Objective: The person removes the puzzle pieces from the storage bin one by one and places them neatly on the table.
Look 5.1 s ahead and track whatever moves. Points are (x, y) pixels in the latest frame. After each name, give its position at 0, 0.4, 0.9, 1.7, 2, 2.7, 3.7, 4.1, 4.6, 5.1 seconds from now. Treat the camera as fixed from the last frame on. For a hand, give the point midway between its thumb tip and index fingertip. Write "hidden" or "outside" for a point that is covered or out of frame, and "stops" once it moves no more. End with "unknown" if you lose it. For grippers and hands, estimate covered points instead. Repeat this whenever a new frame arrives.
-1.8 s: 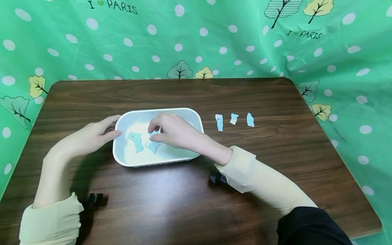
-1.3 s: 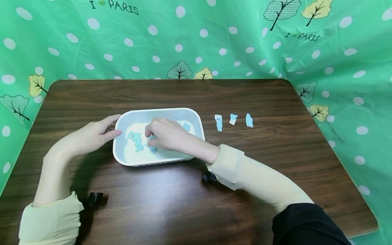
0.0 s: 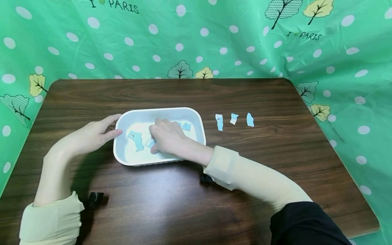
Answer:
blue and white paper puzzle piece: (150, 144) (150, 144) (151, 147) (150, 142) (156, 135) (195, 113) (242, 109) (258, 112) (268, 114) (269, 118)
right hand: (159, 149) (159, 148) (157, 147) (159, 138) (165, 131) (205, 111) (254, 108) (269, 110) (278, 113) (281, 117)

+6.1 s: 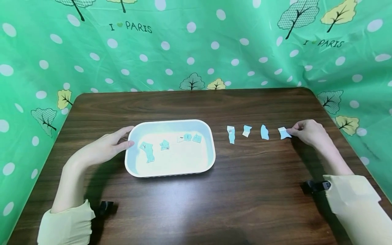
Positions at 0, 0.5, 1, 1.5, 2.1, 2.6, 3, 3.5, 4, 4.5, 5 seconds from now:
right hand: (298, 132) (298, 130) (295, 120) (278, 114) (240, 109) (212, 115) (192, 122) (173, 127) (160, 137) (155, 142) (151, 146)

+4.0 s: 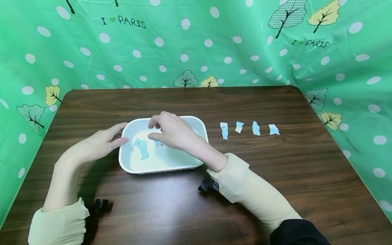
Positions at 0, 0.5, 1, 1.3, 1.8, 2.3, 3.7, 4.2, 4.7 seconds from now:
long blue paper puzzle piece: (143, 148) (143, 148) (143, 148) (143, 148) (140, 149) (139, 149) (143, 145) (155, 134) (177, 120)
right hand: (154, 133) (150, 138) (145, 143) (145, 147) (145, 151) (146, 149) (147, 140) (160, 128) (186, 114)

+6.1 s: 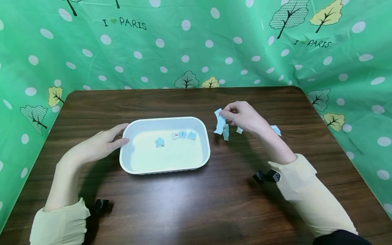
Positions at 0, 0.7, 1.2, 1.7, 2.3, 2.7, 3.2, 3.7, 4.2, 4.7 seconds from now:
long blue paper puzzle piece: (220, 121) (226, 128) (226, 137) (229, 146) (229, 151) (229, 151) (229, 151) (229, 152) stops
right hand: (228, 116) (233, 123) (233, 133) (235, 142) (233, 147) (234, 147) (234, 147) (234, 146) (233, 139) (225, 129)

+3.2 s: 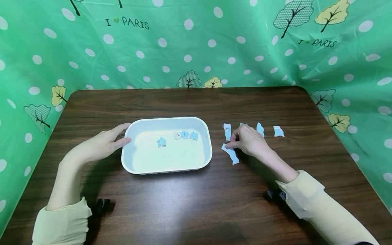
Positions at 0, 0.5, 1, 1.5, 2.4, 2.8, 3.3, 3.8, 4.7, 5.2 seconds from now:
right hand: (236, 148) (237, 147) (235, 139) (228, 129) (205, 129) (197, 130) (188, 133) (182, 135) (169, 140) (164, 141)

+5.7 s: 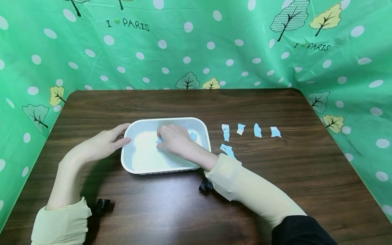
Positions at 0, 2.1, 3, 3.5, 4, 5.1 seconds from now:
small star-shaped blue paper puzzle piece: (159, 142) (158, 143) (163, 139) (168, 137) (172, 134) (185, 129)
right hand: (165, 143) (166, 145) (170, 142) (175, 139) (181, 136) (193, 130)

